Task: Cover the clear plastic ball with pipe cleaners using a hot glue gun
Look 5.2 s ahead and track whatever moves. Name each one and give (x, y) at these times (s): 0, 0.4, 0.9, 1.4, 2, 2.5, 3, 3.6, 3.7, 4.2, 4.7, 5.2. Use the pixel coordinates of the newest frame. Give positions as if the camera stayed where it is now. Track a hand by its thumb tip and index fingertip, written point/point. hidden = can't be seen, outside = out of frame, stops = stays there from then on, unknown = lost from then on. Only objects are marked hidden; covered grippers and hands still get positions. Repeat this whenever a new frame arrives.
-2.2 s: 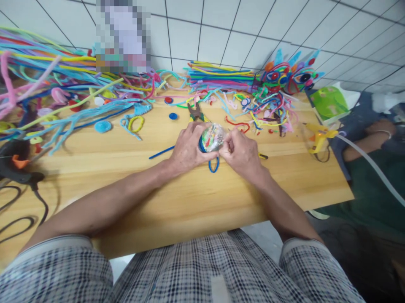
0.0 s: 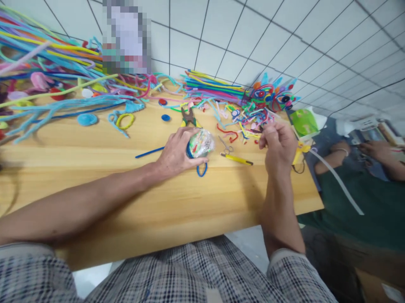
yellow utility knife: (237, 159) (237, 159) (237, 159) (237, 159) (242, 159) (248, 149) (260, 150) stops
right hand: (262, 126)/(260, 132) (250, 141)/(252, 139) (259, 138)/(260, 138) (259, 142)/(259, 140) (243, 148)/(244, 152) (246, 154)/(248, 154) unknown

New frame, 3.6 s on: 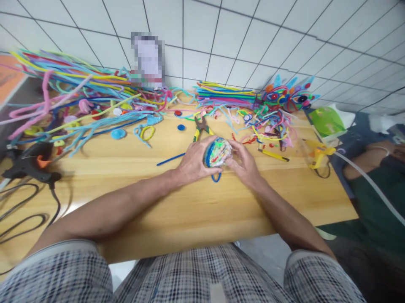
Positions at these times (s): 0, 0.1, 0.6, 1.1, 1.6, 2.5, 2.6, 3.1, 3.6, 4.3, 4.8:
clear plastic ball with blue pipe cleaner band: (218, 153) (217, 152) (218, 153) (219, 153) (215, 153) (217, 151) (215, 150) (211, 147) stops
yellow hot glue gun: (321, 151) (321, 151) (321, 151) (321, 151) (321, 151) (316, 141) (299, 139) (243, 162) (237, 168) (241, 165) (241, 164)
left hand: (221, 172)/(217, 137) (220, 169)/(217, 137) (217, 161)/(219, 141) (218, 167)/(219, 140) (215, 166)/(215, 140) (217, 169)/(216, 138) (217, 167)/(214, 136) (216, 162)/(209, 133) (216, 163)/(210, 133) stops
right hand: (223, 160)/(224, 142) (224, 160)/(225, 142) (224, 162)/(225, 143) (225, 161)/(226, 143) (268, 150)/(263, 158) (303, 145)/(311, 150) (290, 146)/(295, 147) (241, 164)/(237, 151) (240, 169)/(237, 153) (241, 167)/(241, 149) (241, 168)/(236, 150)

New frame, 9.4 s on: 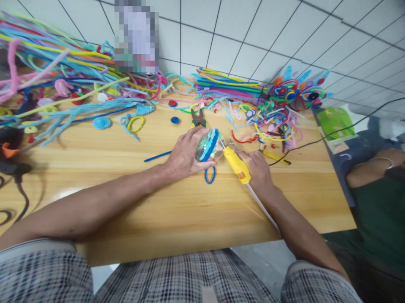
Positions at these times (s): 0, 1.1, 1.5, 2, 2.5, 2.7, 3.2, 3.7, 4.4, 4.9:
right hand: (237, 168)/(234, 151) (237, 169)/(233, 153) (237, 168)/(233, 153) (239, 163)/(234, 152) (235, 169)/(232, 155) (237, 167)/(233, 156) (238, 168)/(233, 157) stops

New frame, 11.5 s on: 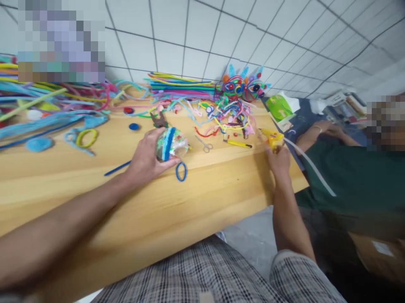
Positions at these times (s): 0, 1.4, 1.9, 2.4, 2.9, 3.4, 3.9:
yellow hot glue gun: (273, 139) (266, 144) stops
left hand: (178, 159)/(166, 129) (184, 163)/(176, 133) stops
right hand: (266, 146)/(270, 149) (191, 139)/(189, 143) stops

